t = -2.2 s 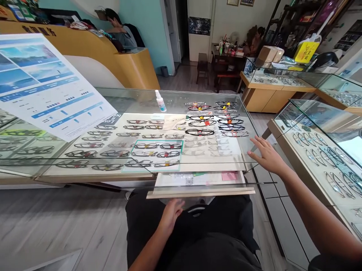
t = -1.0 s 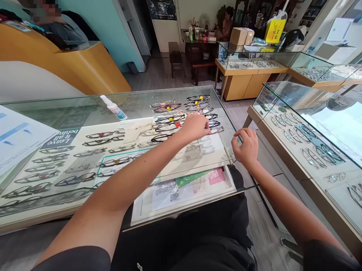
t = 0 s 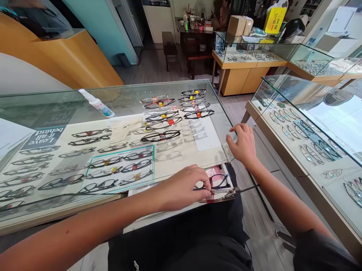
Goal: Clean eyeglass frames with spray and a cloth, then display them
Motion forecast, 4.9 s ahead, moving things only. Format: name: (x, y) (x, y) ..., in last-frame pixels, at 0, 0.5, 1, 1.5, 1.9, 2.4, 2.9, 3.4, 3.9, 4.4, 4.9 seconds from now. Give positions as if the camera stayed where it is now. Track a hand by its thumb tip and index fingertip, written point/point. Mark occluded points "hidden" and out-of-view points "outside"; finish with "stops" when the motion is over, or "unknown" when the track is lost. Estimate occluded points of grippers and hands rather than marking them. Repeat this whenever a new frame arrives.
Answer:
two thin-rimmed eyeglass frames: (216, 192) (216, 181) (209, 142) (211, 141) (211, 143) (211, 142) (210, 139) (211, 140) (211, 140) (212, 140) (208, 141)
left hand: (211, 195)/(209, 197) (215, 182)/(212, 186) (209, 146)/(208, 147) (210, 144)/(209, 145) (209, 145)/(208, 147) (210, 144)/(209, 146) (213, 134)/(207, 137) (214, 133)/(209, 138) (214, 135)/(210, 139) (213, 136)/(209, 138) (209, 181)/(193, 186)

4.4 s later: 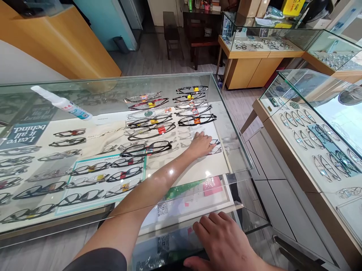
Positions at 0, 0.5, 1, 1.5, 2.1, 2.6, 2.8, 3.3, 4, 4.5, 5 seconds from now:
bunch of dark and clear eyeglass frames with red tag: (196, 117) (196, 117) (196, 117) (198, 118) (199, 115) (185, 259) (193, 226) (169, 163) (199, 130) (203, 134) (204, 133)
left hand: (215, 144)/(210, 145) (206, 207)/(187, 211) (159, 242)/(135, 257) (102, 254)/(98, 252) (96, 261)/(98, 256) (90, 260)/(83, 233) (88, 260)/(76, 228) (97, 254)/(83, 222) (104, 248)/(86, 219) (104, 250)/(86, 220) (101, 252)/(84, 221)
right hand: outside/(198, 239) (185, 269)/(195, 239) (217, 172)/(215, 169) (199, 116)/(200, 117) (204, 113)/(202, 115) (190, 249)/(194, 250) (197, 220)/(196, 224) (174, 166)/(169, 165) (197, 132)/(197, 127) (204, 135)/(204, 129) (205, 135)/(205, 130)

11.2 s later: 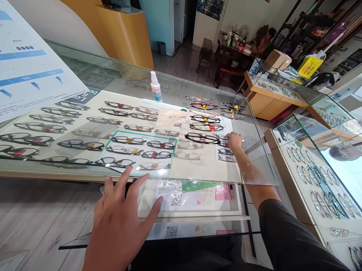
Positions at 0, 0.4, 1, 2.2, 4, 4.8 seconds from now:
dark eyeglass frame with yellow tag: (232, 111) (232, 111) (232, 111) (233, 113) (221, 125) (225, 127)
left hand: (156, 197)/(149, 175) (154, 195)/(148, 172) (156, 195)/(147, 174) (154, 193)/(146, 174) (154, 200)/(127, 177) (153, 200)/(127, 172)
right hand: (228, 137)/(227, 137) (197, 143)/(197, 138) (216, 206)/(213, 206) (234, 118)/(233, 119) (212, 129)/(213, 124) (227, 133)/(224, 132)

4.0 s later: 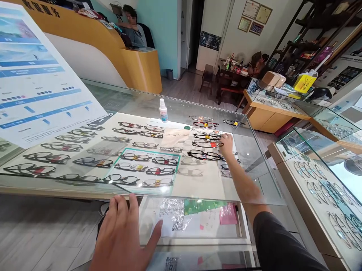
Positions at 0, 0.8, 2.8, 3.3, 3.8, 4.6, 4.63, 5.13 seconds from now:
right hand: (215, 144)/(216, 140) (230, 147)/(227, 147) (227, 145)/(226, 144) (225, 139)/(225, 139) (175, 192)/(173, 190) (243, 127)/(240, 126) (242, 127)/(239, 126) (236, 130)/(235, 126)

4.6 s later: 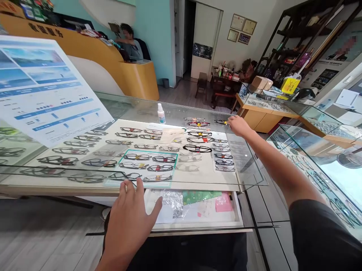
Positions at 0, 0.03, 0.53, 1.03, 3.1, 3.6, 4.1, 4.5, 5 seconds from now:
black patterned eyeglass frame with yellow tag: (225, 122) (224, 122) (225, 123) (213, 211) (219, 138) (218, 137) (219, 137) (219, 137) hidden
right hand: (230, 124)/(228, 124) (229, 125)/(227, 125) (225, 128)/(224, 124) (236, 231)/(213, 213) (218, 138)/(217, 140) (216, 138)/(216, 139) (172, 178)/(170, 173) (186, 218)/(181, 225) (199, 148)/(200, 144)

